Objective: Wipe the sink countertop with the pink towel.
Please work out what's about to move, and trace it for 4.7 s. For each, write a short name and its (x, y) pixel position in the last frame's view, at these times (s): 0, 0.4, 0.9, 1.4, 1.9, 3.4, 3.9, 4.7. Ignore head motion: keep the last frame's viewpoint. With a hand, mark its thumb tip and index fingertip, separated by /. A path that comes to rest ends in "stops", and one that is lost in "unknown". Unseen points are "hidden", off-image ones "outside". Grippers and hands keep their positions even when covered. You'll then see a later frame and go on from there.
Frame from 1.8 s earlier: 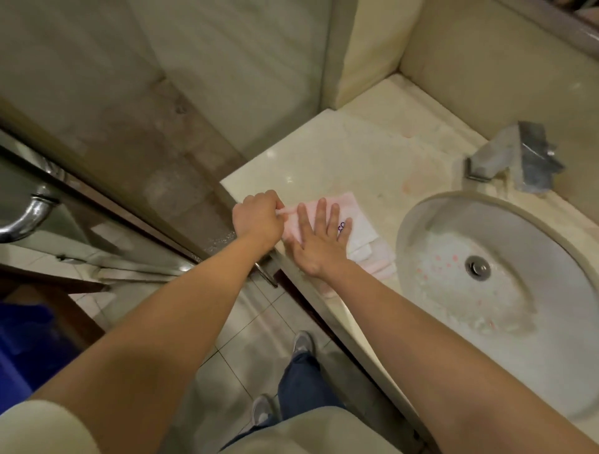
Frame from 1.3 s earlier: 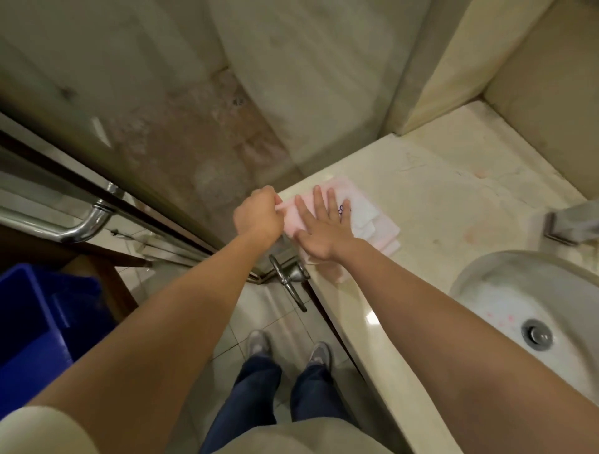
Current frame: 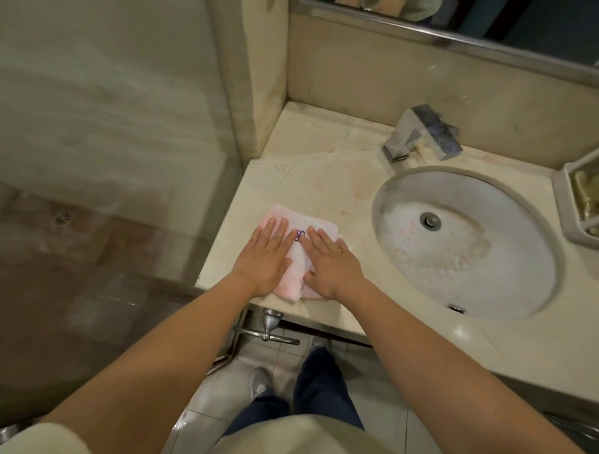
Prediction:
pink towel with flower emblem: (299, 253) (331, 237) (347, 201) (344, 151) (338, 137) (295, 254) (316, 279) (326, 282)
left hand: (289, 254)/(292, 225) (321, 236)/(329, 210) (340, 192)/(347, 171) (337, 140)/(340, 121) (332, 133)/(336, 113) (287, 268)/(287, 234) (309, 293)/(313, 259) (304, 268)/(305, 261)
right hand: (307, 269)/(303, 231) (342, 246)/(339, 218) (363, 206)/(358, 177) (358, 148)/(352, 124) (337, 131)/(344, 118) (290, 289)/(297, 235) (325, 318)/(328, 270) (346, 293)/(333, 254)

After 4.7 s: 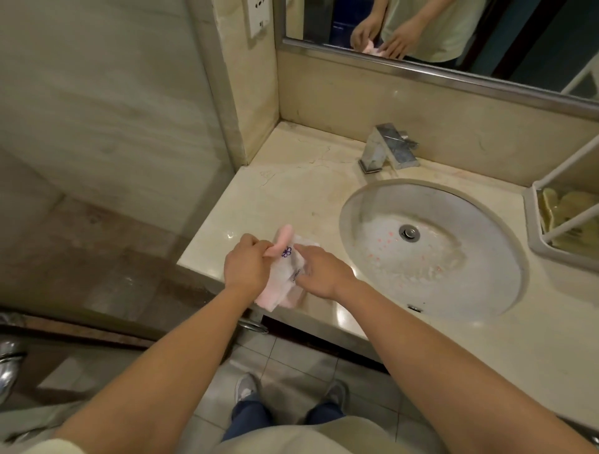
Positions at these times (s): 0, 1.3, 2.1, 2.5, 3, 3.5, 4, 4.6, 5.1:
pink towel with flower emblem: (285, 267) (456, 218) (495, 191) (483, 191) (451, 183) (416, 177) (381, 183) (340, 201) (319, 233)
left hand: (265, 253)/(269, 248) (439, 201)/(440, 170) (471, 182)/(489, 175) (463, 181)/(471, 173) (429, 179)/(435, 171) (392, 187)/(400, 177) (364, 182)/(368, 175) (324, 204)/(329, 196) (299, 245)/(304, 238)
right hand: (298, 276)/(293, 244) (491, 206)/(517, 192) (529, 192)/(525, 181) (485, 197)/(498, 184) (438, 201)/(458, 169) (403, 199)/(408, 164) (380, 204)/(380, 176) (352, 210)/(341, 183) (323, 230)/(313, 224)

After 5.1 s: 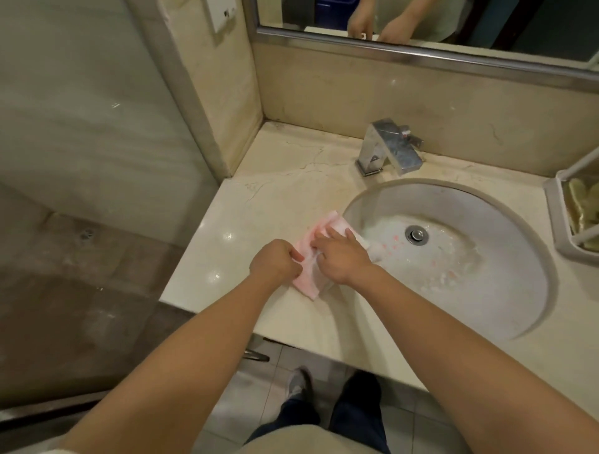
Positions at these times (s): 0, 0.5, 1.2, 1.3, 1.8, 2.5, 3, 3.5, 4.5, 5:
pink towel with flower emblem: (316, 254) (323, 301) (415, 344) (430, 352) (493, 377) outside outside outside outside outside
left hand: (294, 270)/(300, 260) (297, 288)/(313, 272) (395, 359)/(390, 352) (409, 366)/(406, 362) (482, 405)/(501, 370) outside outside outside outside outside
right hand: (320, 251)/(309, 242) (321, 312)/(311, 306) (426, 388)/(421, 386) (454, 395)/(444, 383) (536, 443)/(511, 389) outside outside outside outside outside

